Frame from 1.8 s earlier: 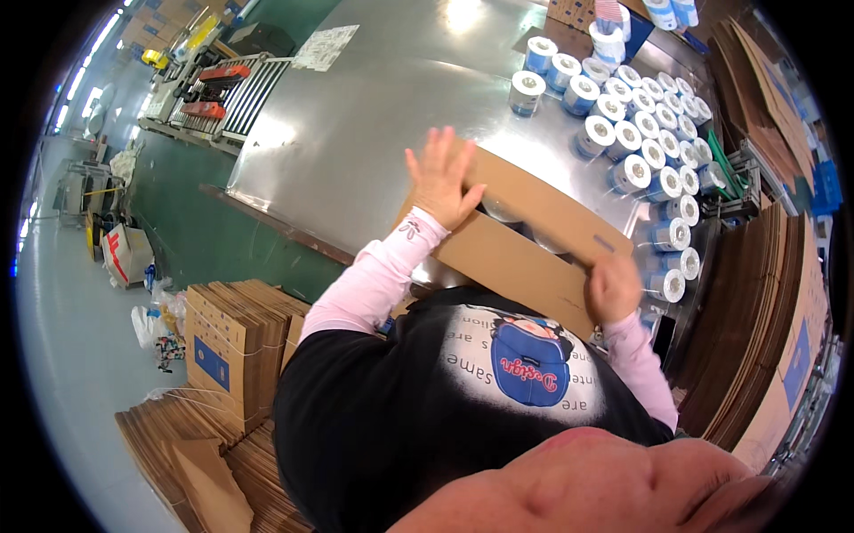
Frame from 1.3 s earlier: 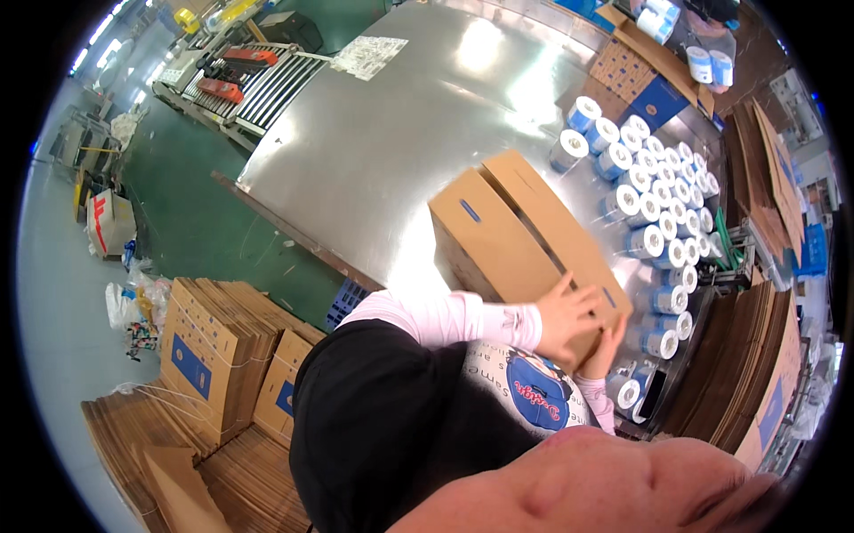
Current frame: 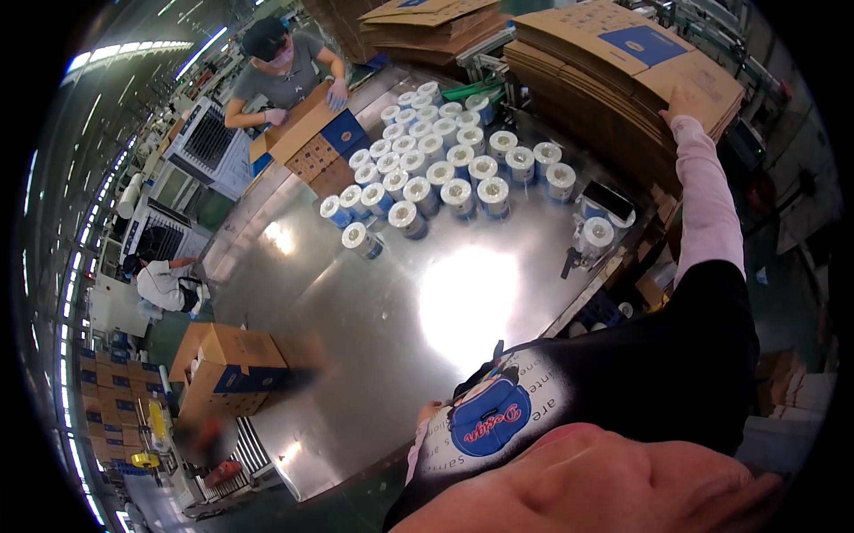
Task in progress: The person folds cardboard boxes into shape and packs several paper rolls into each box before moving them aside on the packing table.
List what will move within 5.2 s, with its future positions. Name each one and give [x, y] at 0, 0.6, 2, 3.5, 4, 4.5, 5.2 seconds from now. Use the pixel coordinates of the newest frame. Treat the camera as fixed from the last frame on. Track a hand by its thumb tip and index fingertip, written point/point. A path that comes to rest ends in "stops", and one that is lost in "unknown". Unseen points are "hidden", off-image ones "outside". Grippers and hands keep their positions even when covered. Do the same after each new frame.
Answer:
brown cardboard box with blue print: [627, 53] [469, 85] [418, 307] [412, 301] [381, 334] [402, 329] [458, 303]
left hand: [449, 403]/[440, 403] [435, 381]/[430, 380] [362, 355]/[331, 320] [313, 405]/[315, 365] [478, 284]/[467, 267] [294, 371]/[292, 378] [348, 335]/[348, 337]
right hand: [669, 106]/[677, 92] [612, 124]/[594, 108] [469, 243]/[470, 244] [543, 209]/[522, 227] [441, 232]/[418, 207] [478, 231]/[466, 219] [468, 199]/[469, 191]

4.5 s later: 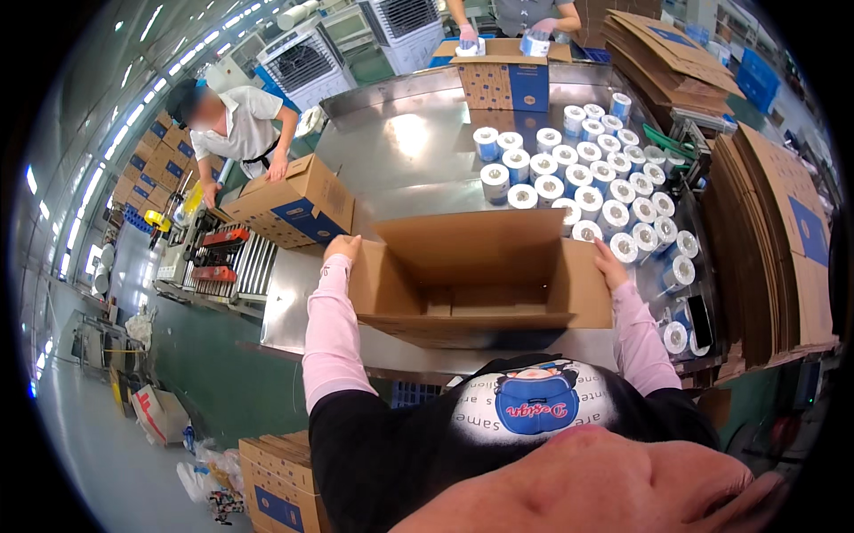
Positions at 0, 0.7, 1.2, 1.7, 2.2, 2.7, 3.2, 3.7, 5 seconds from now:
brown cardboard box with blue print: [478, 277] [531, 298] [518, 327] [533, 317] stops
pair of wrapped paper rolls: hidden hidden [593, 217] [599, 215] [594, 190] [572, 285] [563, 316] [549, 315] [549, 315]
pair of wrapped paper rolls: hidden hidden [647, 236] [643, 252] [632, 264] [622, 279] [584, 311] stops
pair of wrapped paper rolls: hidden hidden hidden hidden hidden [619, 205] [619, 205] [603, 218] [465, 330]
pair of wrapped paper rolls: hidden hidden hidden hidden hidden hidden [671, 213] [644, 211] [519, 320]
left hand: [358, 236]/[351, 240] [431, 245]/[427, 246] [448, 288]/[444, 283] [595, 247]/[587, 228] [576, 204]/[568, 198] [551, 309]/[556, 288] [565, 338]/[561, 335] [616, 226]/[606, 213] [466, 334]/[475, 326]
right hand: [592, 255]/[590, 238] [607, 225]/[611, 220] [567, 276]/[563, 273] [637, 255]/[642, 247] [630, 268]/[631, 258] [641, 288]/[627, 273] [605, 276]/[595, 257] [641, 224]/[633, 213] [522, 338]/[511, 327]

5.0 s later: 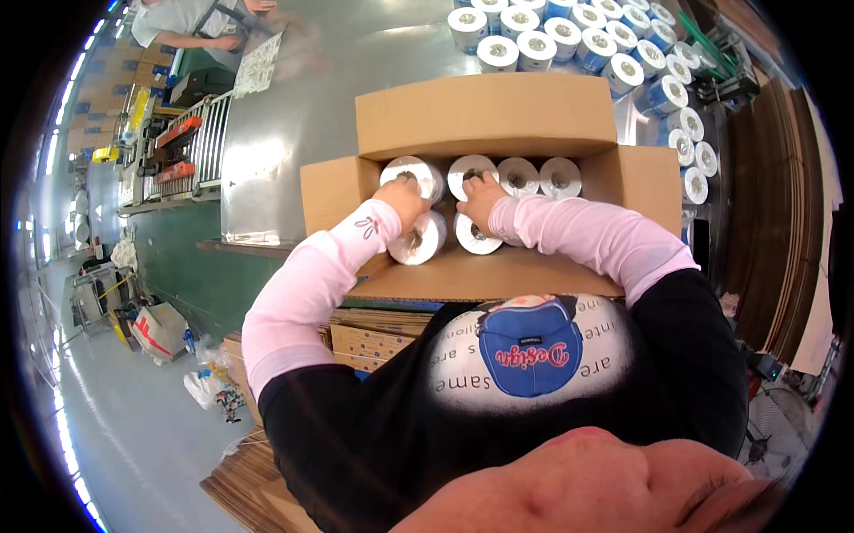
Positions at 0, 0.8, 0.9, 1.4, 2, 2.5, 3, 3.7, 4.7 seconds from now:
pair of wrapped paper rolls: [516, 52] [510, 53] [513, 50] [510, 58] [417, 160] [404, 205] hidden hidden [440, 185]
pair of wrapped paper rolls: hidden [675, 144] [674, 151] [613, 174] [609, 123] [457, 199] stops
pair of wrapped paper rolls: hidden hidden hidden hidden hidden [594, 55] [607, 64] [603, 58] [604, 149]
pair of wrapped paper rolls: hidden hidden hidden hidden hidden [666, 105] [666, 105] [613, 164] [610, 165]
left hand: [409, 221]/[421, 209] [519, 56]/[491, 41] [525, 55]/[500, 40] [530, 61]/[495, 58] [386, 153]/[402, 130] [422, 185]/[433, 163] [603, 83]/[594, 55] [584, 61]/[576, 50] [519, 94]/[525, 70]
right hand: [480, 224]/[468, 209] [687, 150]/[682, 129] [684, 158]/[675, 138] [617, 180]/[619, 167] [634, 114]/[605, 93] [507, 166]/[487, 142] [679, 125]/[680, 108] [601, 176]/[603, 164] [655, 138]/[651, 115]

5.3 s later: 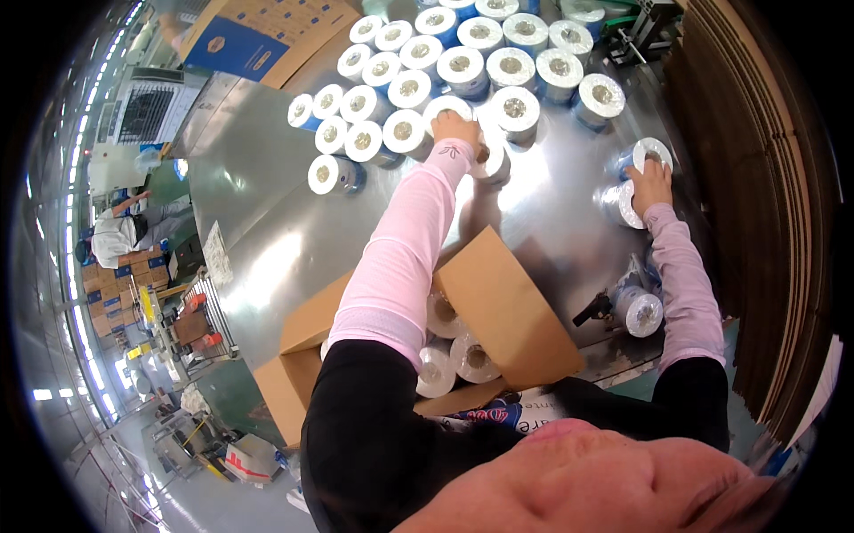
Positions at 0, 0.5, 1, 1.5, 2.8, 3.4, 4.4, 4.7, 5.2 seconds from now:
brown cardboard box with blue print: [420, 340] [420, 340] [420, 340] [420, 340] [420, 340] [425, 332] [402, 366] [287, 384] [183, 352]
pair of wrapped paper rolls: [467, 137] [296, 340] [346, 427] hidden [340, 441] [340, 441] hidden hidden hidden
pair of wrapped paper rolls: [640, 181] [590, 164] [406, 377] [392, 394] [392, 394] [392, 394] hidden hidden hidden
pair of wrapped paper rolls: hidden hidden [376, 190] [400, 133] [437, 346] [460, 311] hidden hidden hidden
pair of wrapped paper rolls: hidden hidden [554, 138] [554, 138] [506, 309] [523, 291] hidden hidden hidden
left hand: [485, 155]/[471, 131] [330, 308]/[326, 272] [373, 403]/[376, 384] [411, 152]/[400, 128] [436, 399]/[445, 362] [328, 400]/[308, 386] [402, 327]/[391, 299] [418, 378]/[396, 346] [343, 306]/[319, 294]
right hand: [641, 190]/[630, 173] [590, 170]/[579, 162] [416, 392]/[386, 378] [516, 212]/[506, 187] [520, 342]/[492, 323] [608, 246]/[609, 249] [559, 308]/[555, 277] [398, 362]/[403, 311] [402, 392]/[400, 379]

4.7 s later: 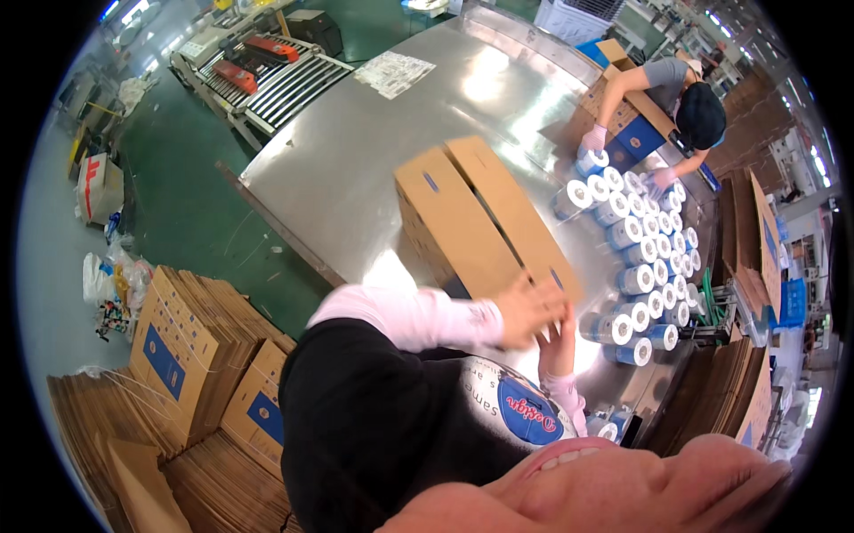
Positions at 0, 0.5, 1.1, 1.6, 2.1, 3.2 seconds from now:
brown cardboard box with blue print: [483, 233] [410, 69] stops
brown cardboard box with blue print: [755, 406] [755, 406] [748, 452] [740, 437] [769, 366] [616, 355]
left hand: [532, 342]/[564, 312] [469, 239]/[462, 210] [435, 328]/[421, 316] [441, 329]/[436, 317] [460, 328]/[458, 318] [490, 226]/[513, 156]
right hand: [569, 321]/[569, 301] [484, 338]/[480, 328] [712, 451]/[721, 456] [707, 448]/[709, 446] [745, 424]/[746, 423] [667, 385]/[658, 373]

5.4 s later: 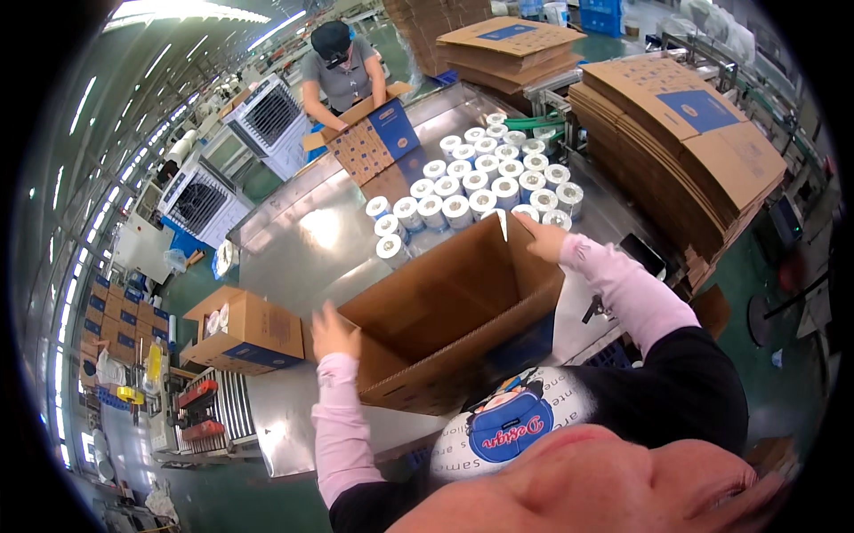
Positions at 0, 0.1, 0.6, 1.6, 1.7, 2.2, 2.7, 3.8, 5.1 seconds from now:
brown cardboard box with blue print: [447, 313] [445, 318] [458, 329] [482, 344] [491, 343] stops
pair of wrapped paper rolls: hidden hidden hidden [513, 263] [509, 259] [506, 264] [442, 278] [477, 336] [504, 323]
pair of wrapped paper rolls: hidden hidden hidden [555, 230] [555, 230] [561, 256] [561, 177] [530, 298] [535, 316]
left hand: [368, 323]/[341, 300] [338, 344]/[323, 335] [356, 371]/[353, 362] [493, 285]/[491, 264] [513, 283]/[517, 260] [508, 266]/[503, 258] [414, 284]/[414, 270] [483, 344]/[485, 325] [454, 362]/[450, 321]
right hand: [530, 251]/[518, 215] [541, 256]/[526, 224] [511, 273]/[503, 256] [485, 287]/[478, 280] [514, 251]/[501, 239] [562, 260]/[555, 254] [559, 218]/[549, 213] [544, 295]/[530, 295] [498, 280]/[495, 280]

